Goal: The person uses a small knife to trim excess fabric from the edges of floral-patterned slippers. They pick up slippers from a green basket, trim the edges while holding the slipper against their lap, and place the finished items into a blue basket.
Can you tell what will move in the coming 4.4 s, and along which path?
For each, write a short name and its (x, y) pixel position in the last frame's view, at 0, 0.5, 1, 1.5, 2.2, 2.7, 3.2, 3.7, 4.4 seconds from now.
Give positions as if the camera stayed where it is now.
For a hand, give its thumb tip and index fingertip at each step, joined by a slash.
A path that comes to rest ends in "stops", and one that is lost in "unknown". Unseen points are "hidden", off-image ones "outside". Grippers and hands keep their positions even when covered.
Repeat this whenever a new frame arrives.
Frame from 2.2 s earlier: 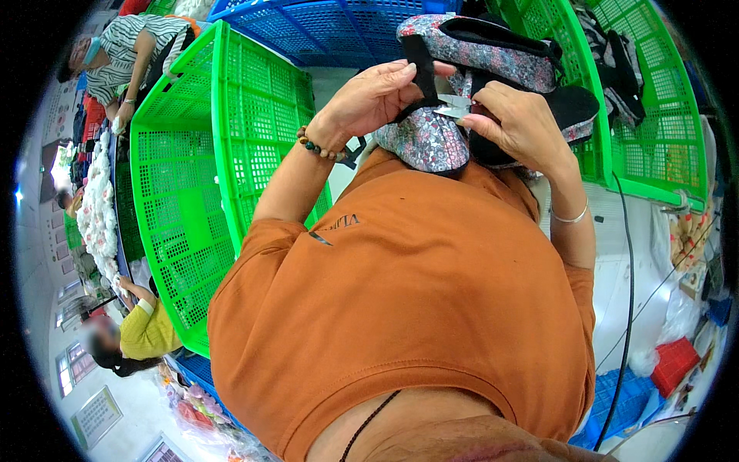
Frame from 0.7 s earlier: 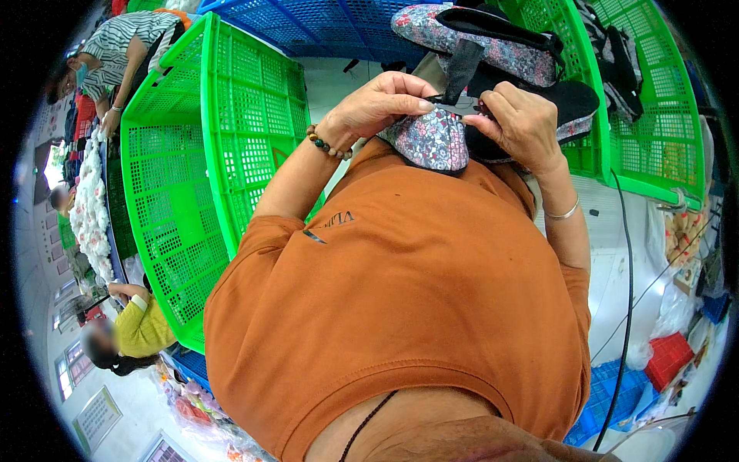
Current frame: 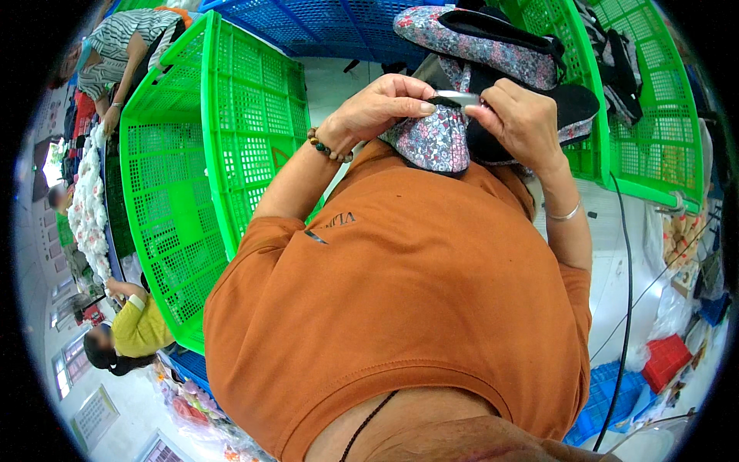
small metal thread snips: (469, 99) (475, 95) (511, 79) (464, 95) (473, 76) (464, 97) (474, 111) stops
left hand: (430, 108)/(439, 109) (429, 123)/(442, 112) (420, 123)/(434, 111) (414, 67)/(419, 75) (432, 119)/(443, 111) (424, 126)/(438, 112) (427, 128)/(443, 113) (429, 130)/(435, 116) (430, 132)/(437, 115)
right hand: (467, 109)/(494, 105) (454, 104)/(458, 97) (486, 78)/(494, 81) (446, 130)/(456, 102) (450, 94)/(455, 88) (462, 121)/(479, 106) (471, 124)/(496, 114) (473, 136)/(499, 122) (473, 124)/(503, 115)

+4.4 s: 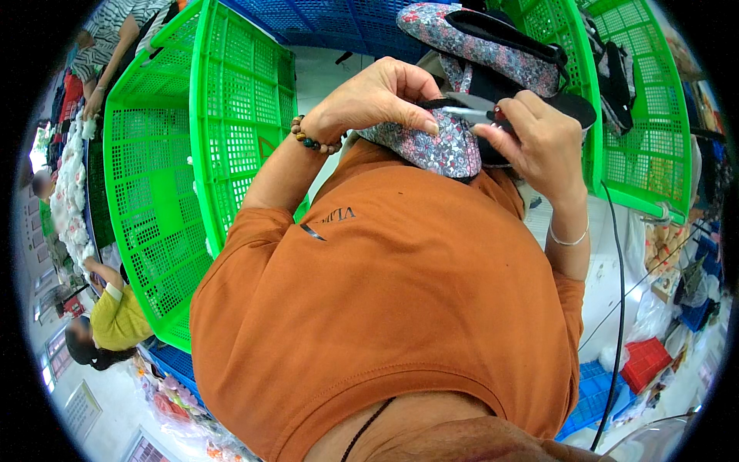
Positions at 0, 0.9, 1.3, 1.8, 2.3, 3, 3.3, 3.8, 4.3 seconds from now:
small metal thread snips: (482, 115) (517, 62) (492, 117) (505, 124) (527, 81) (481, 54) (489, 58) (491, 73) (490, 75)
floral slipper with black sole: (427, 139) (442, 131) (445, 126) (442, 91) (427, 100) (381, 103) (353, 120) (345, 142) (352, 145)
left hand: (433, 131)/(440, 115) (443, 138)/(447, 122) (438, 134)/(453, 116) (442, 95)/(442, 73) (418, 82)/(449, 54) (409, 46)/(448, 29) (425, 62)/(446, 58) (394, 84)/(421, 90) (441, 84)/(440, 85)
right hand: (478, 127)/(509, 121) (499, 81)/(503, 81) (484, 133)/(505, 124) (476, 129)/(497, 93) (496, 90)/(499, 66) (447, 71)/(485, 48) (459, 82)/(462, 55) (447, 101)/(453, 69) (462, 86)/(466, 87)

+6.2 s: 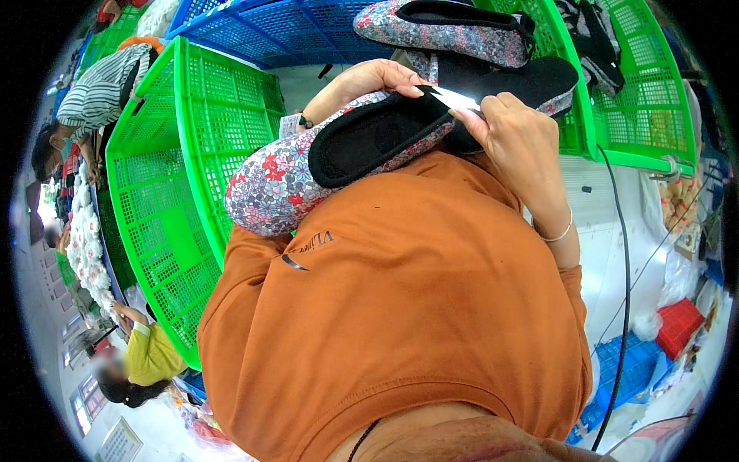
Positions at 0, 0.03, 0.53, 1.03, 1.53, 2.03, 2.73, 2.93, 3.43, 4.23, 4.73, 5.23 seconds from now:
small metal thread snips: (464, 104) (464, 104) (467, 112) (457, 107) (455, 106) (473, 76) (467, 80) (481, 56) (435, 89) (349, 139) (380, 91) (416, 42)
floral slipper with black sole: (341, 156) (340, 156) (341, 158) (340, 157) (340, 161) (336, 161) (338, 153) (340, 150) (345, 148) (293, 142) (329, 48) (332, 82)
left hand: (414, 95)/(435, 96) (414, 94)/(436, 96) (413, 94)/(441, 98) (407, 94)/(437, 93) (407, 97)/(429, 93) (412, 93)/(434, 97) (385, 90)/(424, 88) (383, 87)/(421, 84) (379, 88)/(420, 88) (358, 95)/(377, 82) (337, 68)/(340, 43) (313, 77)/(344, 60)
right hand: (459, 116)/(492, 122) (458, 116)/(491, 122) (460, 125)/(494, 132) (451, 121)/(485, 124) (450, 117)/(482, 123) (466, 93)/(494, 106) (439, 85)/(439, 72) (452, 68)/(458, 64) (439, 102)/(454, 94) (361, 149)/(334, 106) (382, 63)/(382, 54) (407, 61)/(436, 40)

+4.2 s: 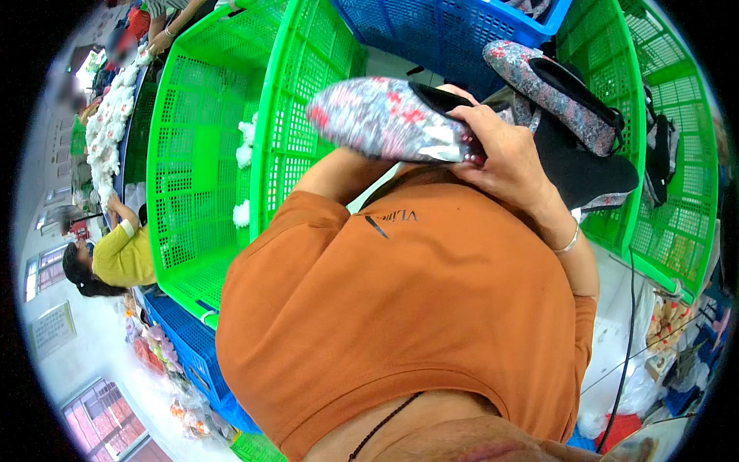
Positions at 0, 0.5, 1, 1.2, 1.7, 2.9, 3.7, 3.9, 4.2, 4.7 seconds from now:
small metal thread snips: (453, 143) (499, 118) (545, 96) (547, 101) (563, 100) (555, 114) (564, 111) (550, 115) (599, 114) (622, 136)
floral slipper with black sole: (395, 120) (469, 59) (455, 87) (462, 97) (475, 105) (489, 118) (495, 124) (498, 123) (476, 87) outside
left hand: (464, 109)/(483, 106) (467, 79)/(472, 58) (441, 74)/(468, 74) (449, 87)/(476, 86) (461, 99)/(485, 90) (492, 132)/(493, 105) (495, 144)/(491, 112) (497, 147)/(492, 117) (479, 74)/(481, 65) (482, 12)/(483, 10)
right hand: (456, 157)/(456, 110) (508, 96)/(507, 88) (533, 107)/(558, 102) (533, 112)/(556, 110) (555, 112)/(568, 121) (544, 124)/(564, 134) (550, 120)/(570, 138) (546, 123)/(565, 140) (590, 118)/(601, 139) (615, 141)/(619, 162)

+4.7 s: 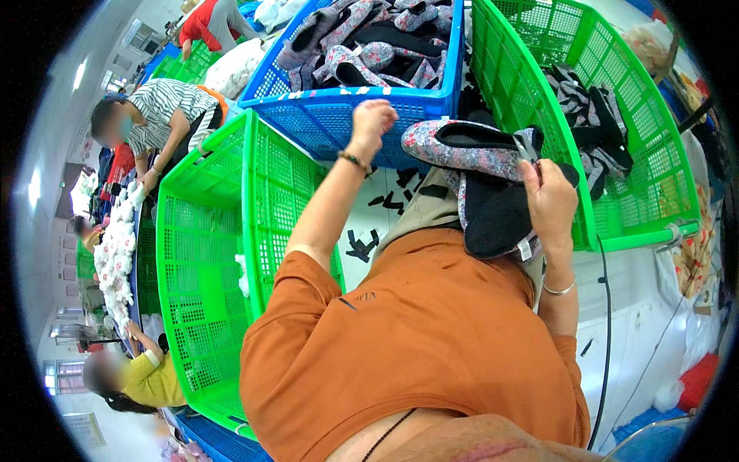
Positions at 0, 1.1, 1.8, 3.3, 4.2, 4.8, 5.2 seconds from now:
small metal thread snips: (529, 152) (483, 176) (485, 198) (472, 205) (471, 206) (468, 204) (465, 202)
floral slipper with black sole: (469, 148) (445, 196) (433, 178) (421, 195) (424, 197) (419, 197) (416, 194)
left hand: (387, 106)/(388, 103) (451, 185)/(457, 183) (432, 168)/(441, 170) (440, 187)/(448, 190) (440, 191)/(447, 194) (439, 187)/(447, 193) (437, 186)/(444, 191)
right hand: (522, 163)/(538, 177) (478, 187)/(493, 193) (482, 207)/(495, 207) (467, 216)/(486, 209) (470, 214)/(484, 214) (470, 212)/(485, 218) (465, 210)/(481, 214)

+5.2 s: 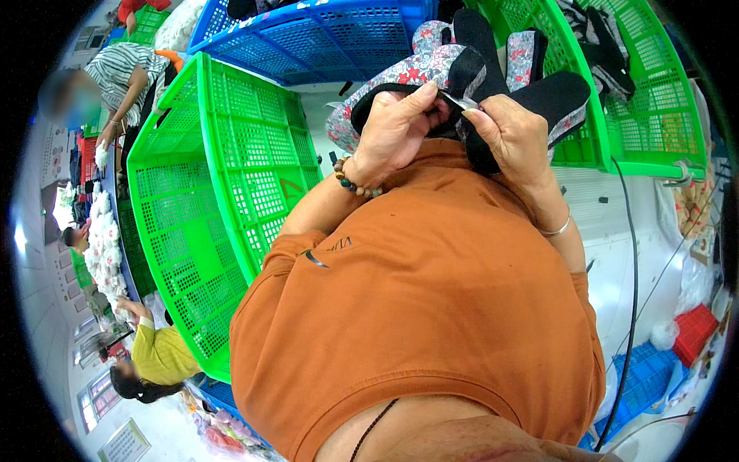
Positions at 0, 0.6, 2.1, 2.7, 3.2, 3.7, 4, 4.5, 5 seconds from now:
small metal thread snips: (465, 104) (498, 66) (412, 89) (444, 97) (462, 69) (462, 48) (449, 93) (467, 73) (451, 99)
floral slipper with black sole: (404, 88) (393, 86) (364, 94) (361, 94) (370, 91) (371, 86) (371, 87) (374, 85) (402, 83)
left hand: (427, 85)/(438, 92) (410, 81)/(430, 81) (423, 103)/(430, 92) (417, 102)/(425, 94) (423, 103)/(429, 91) (419, 102)/(424, 87) (412, 99)/(416, 85) (414, 102)/(416, 84) (385, 81)/(387, 77)
right hand: (466, 113)/(485, 118) (497, 76)/(504, 85) (420, 94)/(419, 75) (439, 113)/(473, 99) (453, 83)/(481, 82) (456, 65)/(469, 55) (445, 109)/(474, 97) (455, 94)/(484, 91) (444, 116)/(472, 102)

